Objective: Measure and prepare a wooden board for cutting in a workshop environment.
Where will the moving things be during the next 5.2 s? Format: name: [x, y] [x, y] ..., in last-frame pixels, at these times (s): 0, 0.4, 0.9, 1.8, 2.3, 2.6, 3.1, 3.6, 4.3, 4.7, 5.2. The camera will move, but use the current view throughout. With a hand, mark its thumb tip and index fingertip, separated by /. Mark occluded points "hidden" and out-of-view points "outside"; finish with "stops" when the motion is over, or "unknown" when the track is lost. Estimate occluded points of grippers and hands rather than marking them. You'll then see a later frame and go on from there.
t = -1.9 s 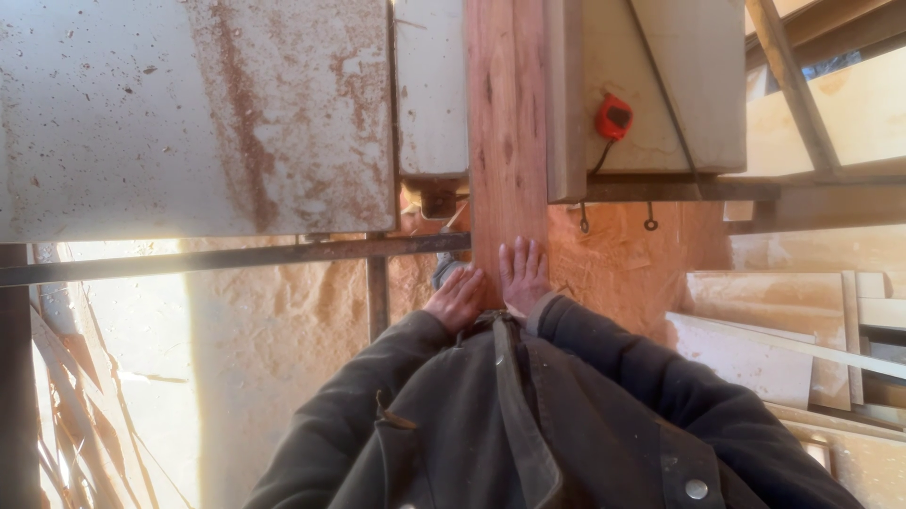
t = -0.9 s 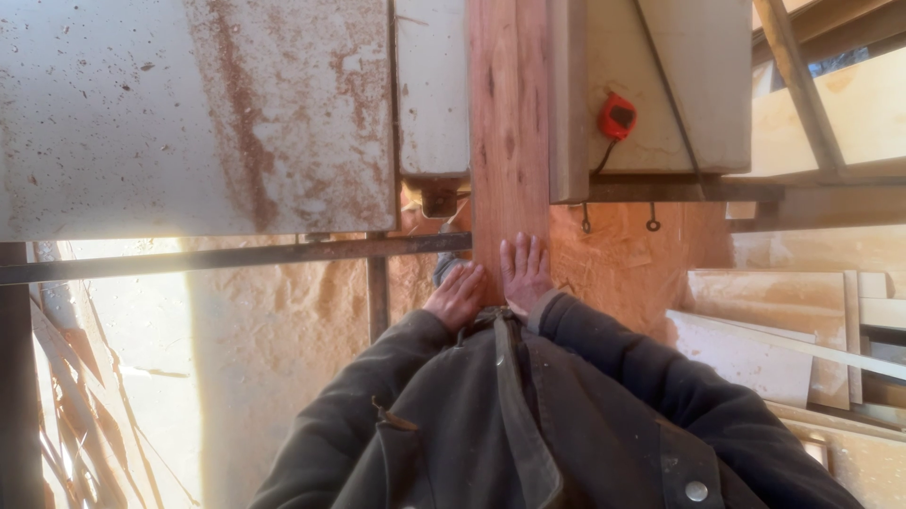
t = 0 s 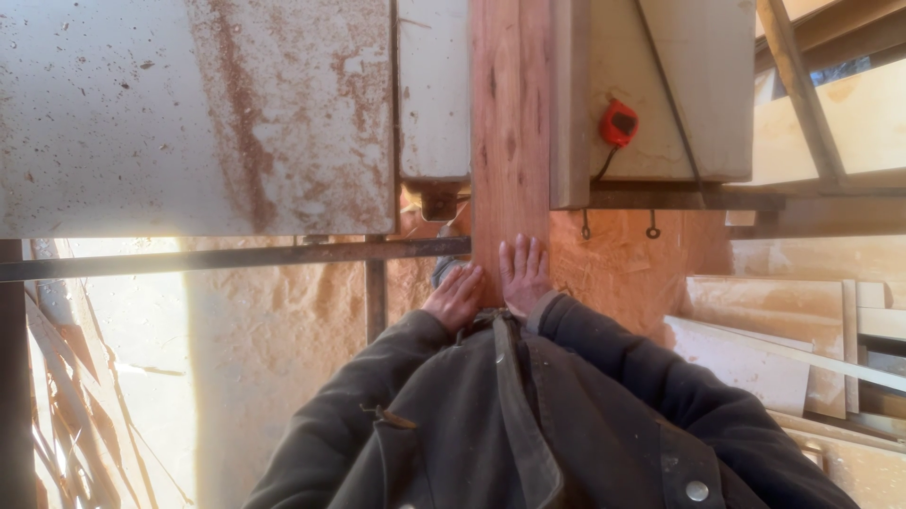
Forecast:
reddish wooden board: [511, 146] [511, 143] [510, 142] [507, 132] [508, 120] [510, 132] [504, 140] [509, 123] [507, 114] [511, 109] [509, 102]
left hand: [473, 297]/[482, 275] [471, 293]/[482, 274] [470, 290]/[482, 271] [469, 284]/[480, 263] [467, 279]/[479, 258] [472, 286]/[480, 263] [469, 280]/[478, 256] [470, 278]/[480, 253] [470, 269]/[481, 248] [470, 268]/[483, 248] [476, 261]/[483, 247]
right hand: [509, 276]/[506, 244] [509, 275]/[506, 242] [509, 271]/[506, 240] [509, 267]/[505, 231] [507, 261]/[504, 226] [508, 270]/[507, 234] [505, 262]/[502, 232] [505, 260]/[504, 228] [508, 258]/[505, 225] stops

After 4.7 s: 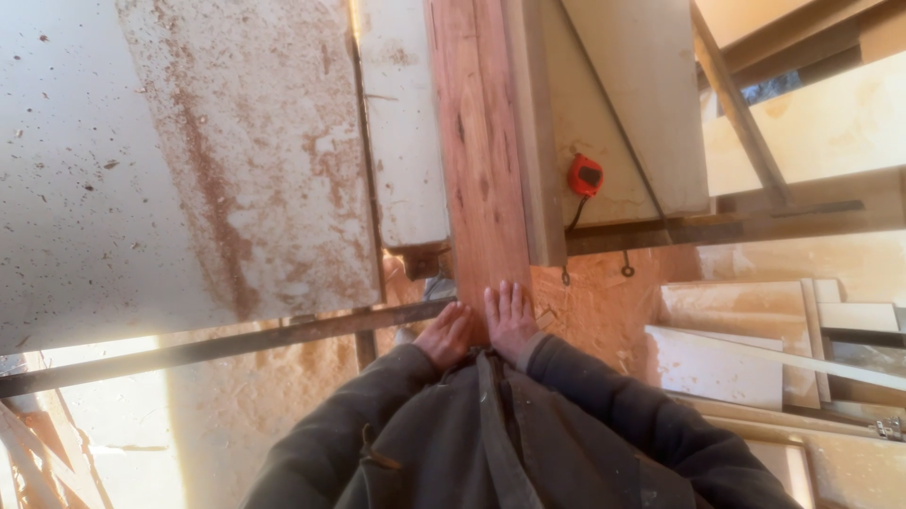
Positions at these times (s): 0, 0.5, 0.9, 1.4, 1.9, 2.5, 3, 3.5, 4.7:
left hand: [460, 333]/[471, 313] [465, 326]/[471, 311] [463, 323]/[470, 309] [459, 324]/[468, 308] [458, 322]/[467, 306] [456, 319]/[466, 302] [459, 319]/[467, 299] [457, 317]/[465, 299] [457, 312]/[466, 292]
right hand: [497, 317]/[490, 287] [498, 313]/[490, 284] [497, 311]/[489, 283] [497, 309]/[488, 281] [497, 305]/[488, 277] [496, 305]/[487, 275] [497, 303]/[487, 274] [496, 301]/[486, 272] [496, 296]/[487, 265]

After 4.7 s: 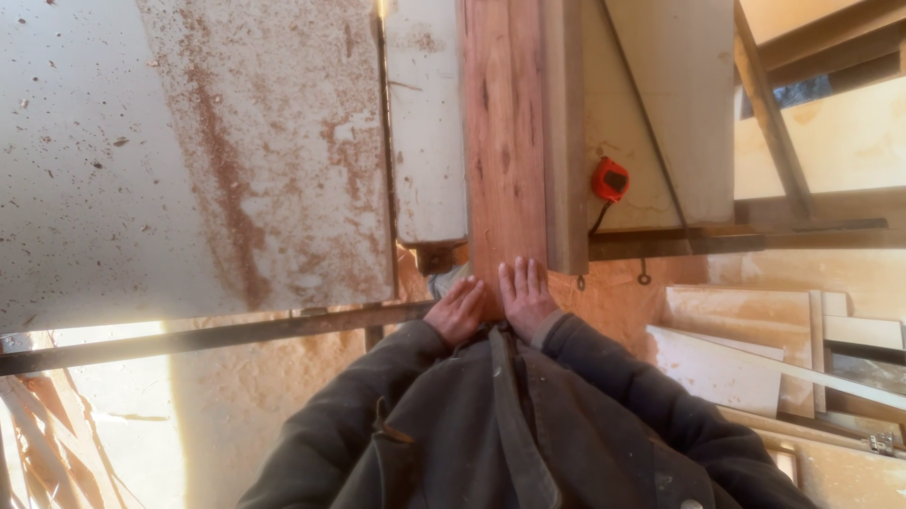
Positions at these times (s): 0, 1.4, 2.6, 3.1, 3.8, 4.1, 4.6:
reddish wooden board: [505, 157] [505, 147] [506, 137] [504, 137] [504, 129] stops
left hand: [472, 309]/[482, 290] [473, 301]/[480, 284] [473, 293]/[480, 275] [473, 290]/[479, 271] [473, 285]/[479, 269] stops
right hand: [513, 296]/[505, 264] [514, 286]/[506, 256] [513, 279]/[505, 247] [515, 275]/[509, 243] [515, 271]/[508, 240] stops

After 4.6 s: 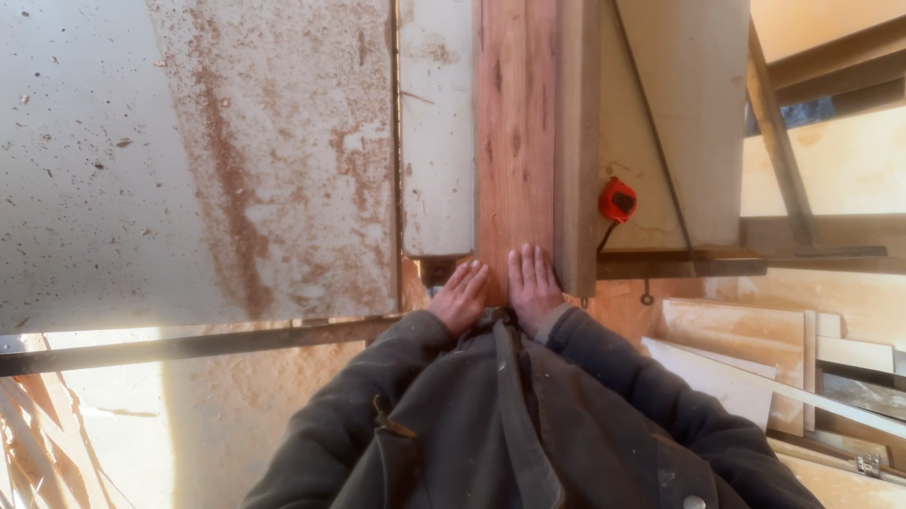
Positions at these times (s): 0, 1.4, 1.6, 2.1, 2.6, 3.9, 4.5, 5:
reddish wooden board: [517, 143] [517, 133] [519, 132] [518, 128] [517, 127] [517, 181] [507, 152] [508, 115]
left hand: [476, 295]/[483, 277] [478, 285]/[486, 264] [479, 283]/[487, 263] [479, 280]/[487, 260] [476, 279]/[486, 257] [472, 264]/[490, 240] [467, 272]/[476, 250] [463, 279]/[469, 261]
right hand: [522, 286]/[516, 251] [524, 278]/[519, 242] [524, 278]/[518, 242] [524, 276]/[518, 240] [517, 277]/[515, 236] [511, 259]/[516, 221] [507, 260]/[508, 225] [502, 264]/[505, 225]

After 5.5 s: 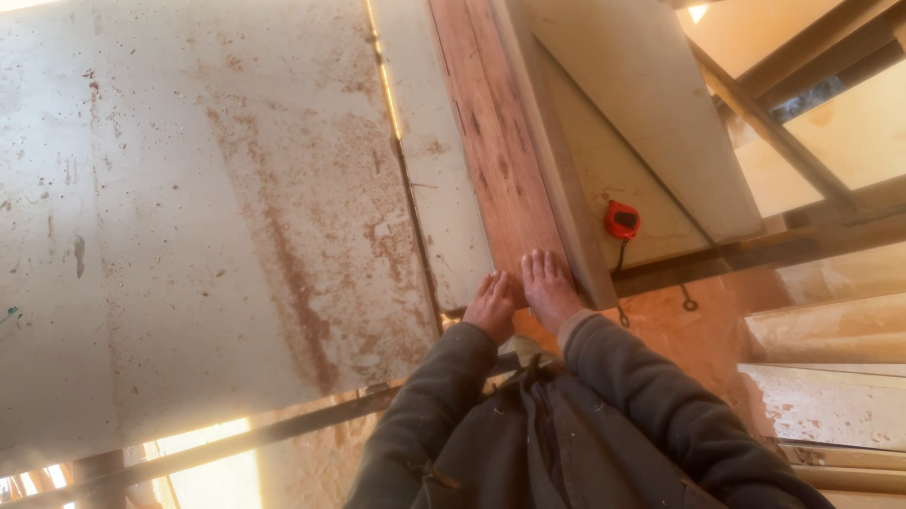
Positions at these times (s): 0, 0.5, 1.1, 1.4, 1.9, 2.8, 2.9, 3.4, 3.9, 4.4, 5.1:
left hand: [502, 314]/[504, 298] [504, 310]/[503, 299] [502, 312]/[503, 301] [503, 310]/[504, 299] [506, 305]/[505, 293] [507, 297]/[512, 263] [508, 298]/[514, 261] [512, 300]/[515, 266] [507, 295]/[510, 256] stops
right hand: [537, 295]/[527, 254] [540, 289]/[526, 255] [539, 288]/[525, 254] [541, 288]/[527, 252] [538, 289]/[526, 249] [534, 283]/[529, 237] [531, 284]/[528, 241] [530, 282]/[523, 240] stops

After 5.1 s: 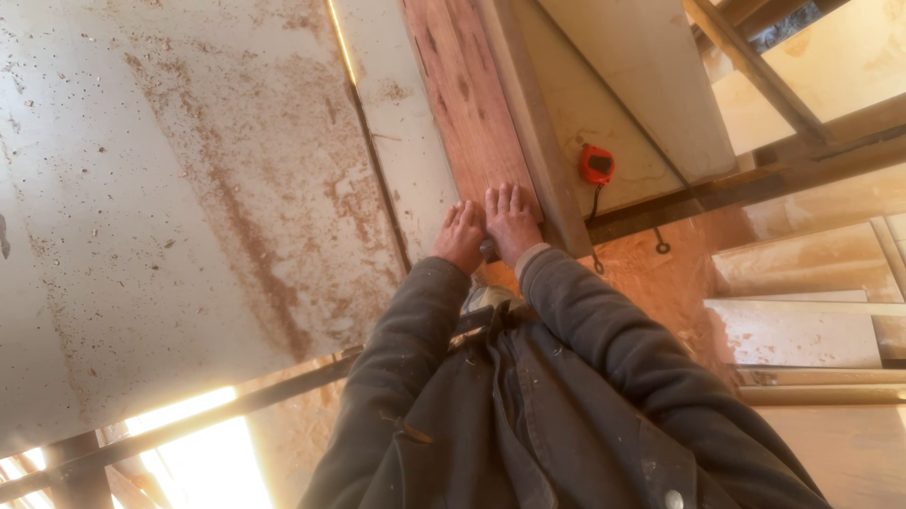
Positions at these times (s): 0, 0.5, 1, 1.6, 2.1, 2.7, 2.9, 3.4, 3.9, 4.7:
reddish wooden board: [467, 96] [467, 92] [461, 80] stops
left hand: [475, 245]/[477, 203] [477, 246]/[475, 205] [472, 242]/[476, 206] [466, 236]/[475, 201] [466, 234]/[476, 198] [462, 229]/[474, 195] stops
right hand: [501, 231]/[492, 185] [500, 233]/[490, 184] [501, 227]/[491, 182] [501, 219]/[491, 178] [500, 217]/[489, 174] [500, 211]/[490, 175] stops

